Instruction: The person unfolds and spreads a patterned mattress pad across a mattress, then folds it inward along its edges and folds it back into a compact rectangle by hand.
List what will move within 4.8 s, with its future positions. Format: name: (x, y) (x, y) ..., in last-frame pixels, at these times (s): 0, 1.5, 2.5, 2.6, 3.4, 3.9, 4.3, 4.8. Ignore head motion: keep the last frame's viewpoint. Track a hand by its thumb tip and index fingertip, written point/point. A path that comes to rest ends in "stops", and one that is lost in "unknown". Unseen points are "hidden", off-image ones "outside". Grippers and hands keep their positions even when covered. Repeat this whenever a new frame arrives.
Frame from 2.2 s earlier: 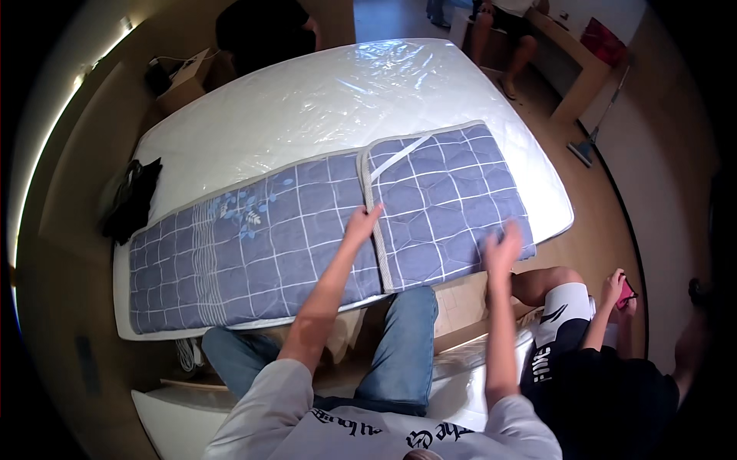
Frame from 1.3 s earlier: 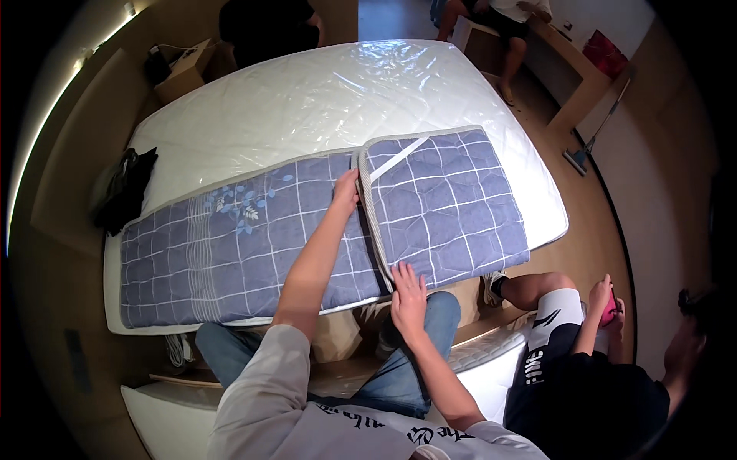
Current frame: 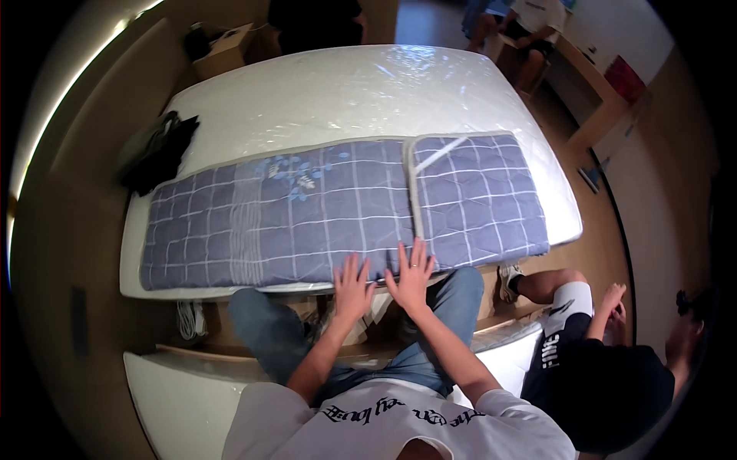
blue checkered mattress pad: (340, 212) (330, 218) (380, 207) (379, 209) (374, 210) (375, 213) (370, 210) (370, 209)
left hand: (370, 284)/(364, 260) (255, 237)/(250, 214) (275, 270)/(270, 262) (255, 271)/(262, 261) (261, 275)/(259, 271) (265, 277)/(262, 271) (258, 271)/(264, 265) (232, 266)/(241, 256)

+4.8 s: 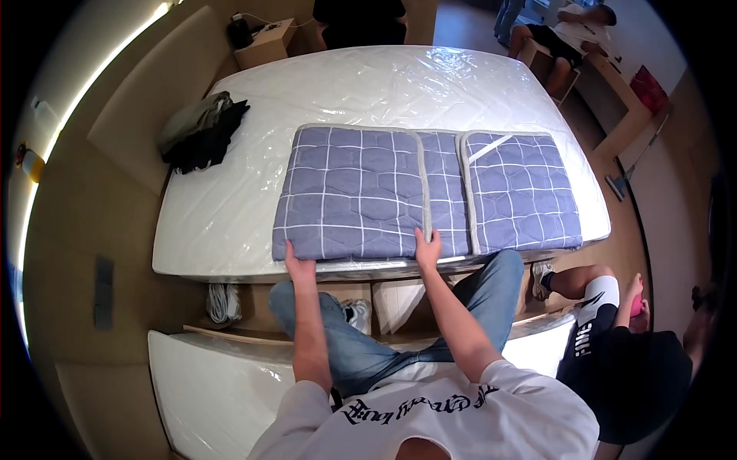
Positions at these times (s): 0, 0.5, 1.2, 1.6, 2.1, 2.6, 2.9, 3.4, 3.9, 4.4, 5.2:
blue checkered mattress pad: (424, 193) (396, 197) (390, 197) (407, 194) (406, 197) (413, 195) (407, 198) (414, 196) (405, 199) (410, 200) (414, 197)
left hand: (287, 239)/(295, 232) (260, 250)/(262, 244) (283, 245)/(271, 245) (292, 246)/(276, 243) (368, 250)/(367, 248) (382, 241)/(381, 236) (389, 250)/(385, 242) (377, 256)/(380, 253) (370, 256)/(373, 257) (368, 260)/(371, 264) (433, 211)/(419, 195)
right hand: (418, 230)/(426, 233) (365, 202)/(375, 208) (374, 220)/(388, 207) (390, 219)/(402, 207) (454, 254)/(447, 257) (453, 233)/(442, 234) (422, 245)/(413, 252) (387, 174)/(398, 168) (388, 217)/(403, 205) (439, 261)/(434, 268) (542, 252)/(546, 255)

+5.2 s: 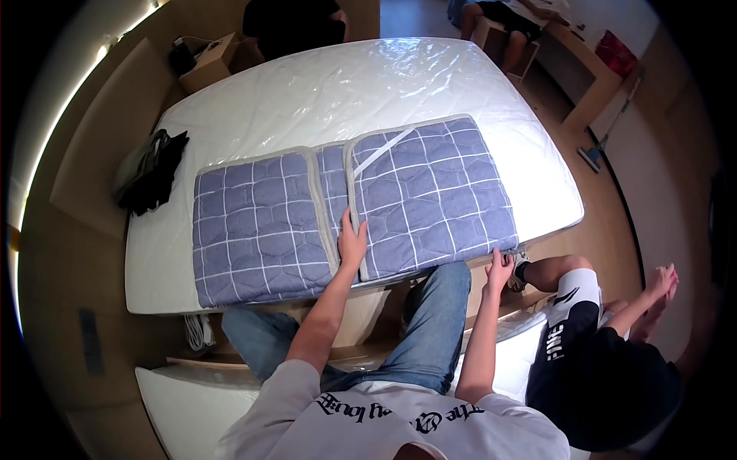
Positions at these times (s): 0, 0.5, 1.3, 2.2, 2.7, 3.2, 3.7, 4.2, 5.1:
blue checkered mattress pad: (343, 212) (344, 212) (345, 212) (343, 212) (326, 216) (255, 230) (254, 225) (261, 225) (274, 225)
left hand: (365, 224)/(348, 209) (373, 233)/(361, 214) (380, 232)/(368, 214) (366, 214)/(359, 198) (343, 218)/(347, 206) (326, 247)/(343, 239) (328, 272)/(342, 269) (193, 218)/(176, 216) (215, 225)/(209, 220)
right hand: (497, 250)/(503, 251) (496, 237)/(492, 244) (503, 222)/(504, 224) (489, 239)/(483, 241) (443, 194)/(453, 176) (241, 291)/(212, 279) (237, 294)/(213, 284) (351, 211)/(365, 206) (323, 165)/(331, 176)

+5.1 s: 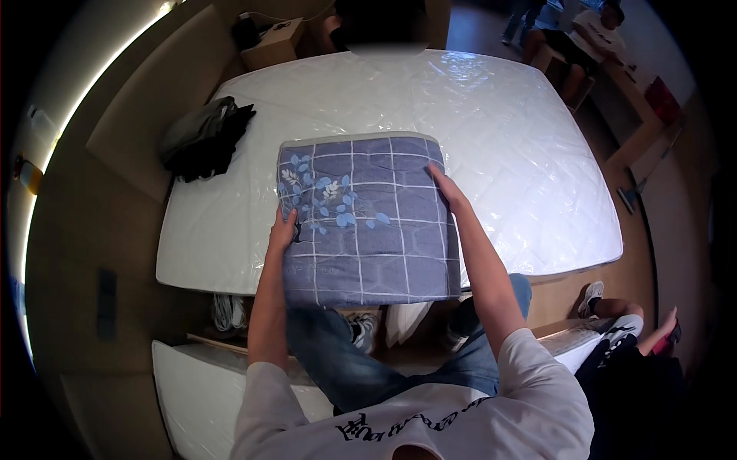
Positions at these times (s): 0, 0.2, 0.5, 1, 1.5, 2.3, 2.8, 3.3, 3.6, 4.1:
left hand: (295, 209)/(283, 203) (289, 210)/(284, 206) (295, 181)/(275, 169) (299, 191)/(280, 175) (410, 141)/(399, 127) (416, 134)/(404, 138) (419, 137)/(407, 133) (432, 160)/(427, 129) (363, 166)/(335, 143) (298, 224)/(298, 226)
right hand: (431, 167)/(428, 178) (407, 171)/(426, 177) (417, 140)/(439, 149) (459, 196)/(455, 206) (452, 288)/(436, 292) (446, 288)/(428, 280) (429, 283)/(450, 264) (425, 279)/(436, 268) (441, 239)/(458, 230) (462, 211)/(463, 209)

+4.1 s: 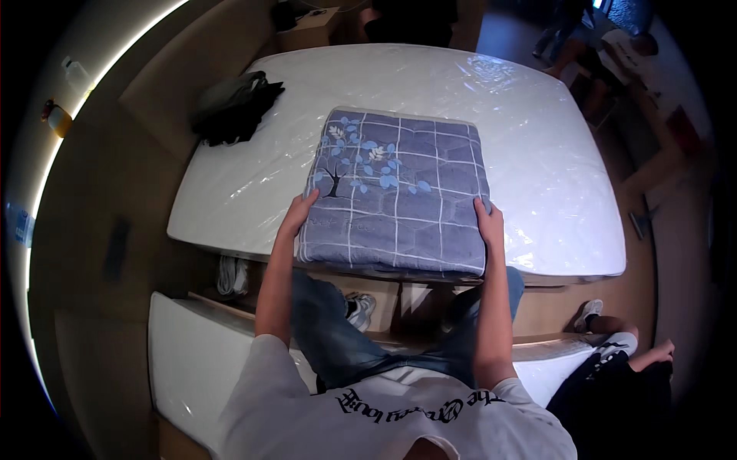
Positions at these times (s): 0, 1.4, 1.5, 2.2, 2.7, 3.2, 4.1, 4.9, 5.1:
blue checkered mattress pad: (396, 192) (403, 197) (406, 200) (404, 202) (401, 199) (386, 187) (427, 161) (436, 199) (445, 191)
left hand: (319, 192)/(318, 196) (354, 162)/(338, 139) (357, 162)/(341, 142) (344, 168)/(324, 150) (348, 237)/(327, 211) (314, 207)/(308, 200) (442, 184)/(430, 152) (410, 259)/(415, 262) (411, 245)/(422, 249)
right hand: (475, 200)/(477, 201) (493, 192)/(492, 192) (490, 172)/(491, 176) (493, 172)/(494, 179) (493, 243)/(488, 236) (460, 223)/(467, 212) (511, 171)/(526, 163) (561, 250)/(546, 250) (533, 260)/(541, 267)

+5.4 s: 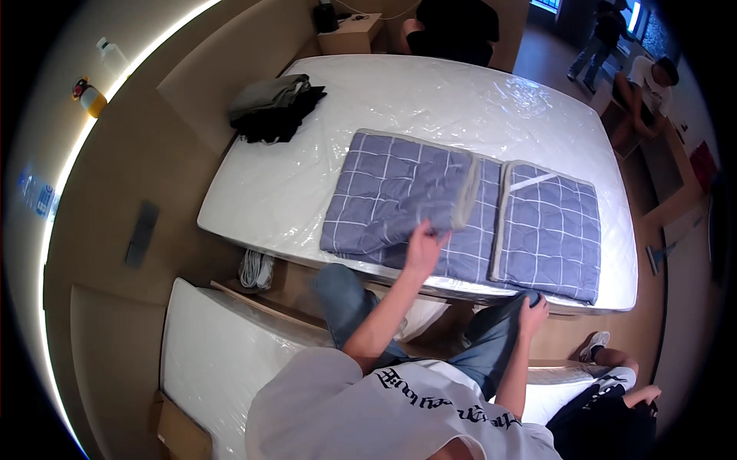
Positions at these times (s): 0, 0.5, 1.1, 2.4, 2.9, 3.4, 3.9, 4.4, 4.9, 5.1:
blue checkered mattress pad: (470, 219) (393, 211) (427, 212) (429, 221) (493, 223) (502, 236) (493, 229) (490, 232) (497, 228) (467, 244)
left hand: (420, 221)/(430, 215) (215, 197)/(224, 181) (386, 230)/(372, 213) (384, 227)/(369, 203) (458, 268)/(452, 246) unknown
right hand: (528, 298)/(542, 294) (528, 298)/(542, 294) (485, 278)/(516, 261) (489, 282)/(497, 258) (624, 274)/(630, 267) (663, 286)/(667, 289) (568, 267)/(581, 262) (567, 268)/(579, 262) (577, 279)/(581, 274) (597, 312)/(588, 301)

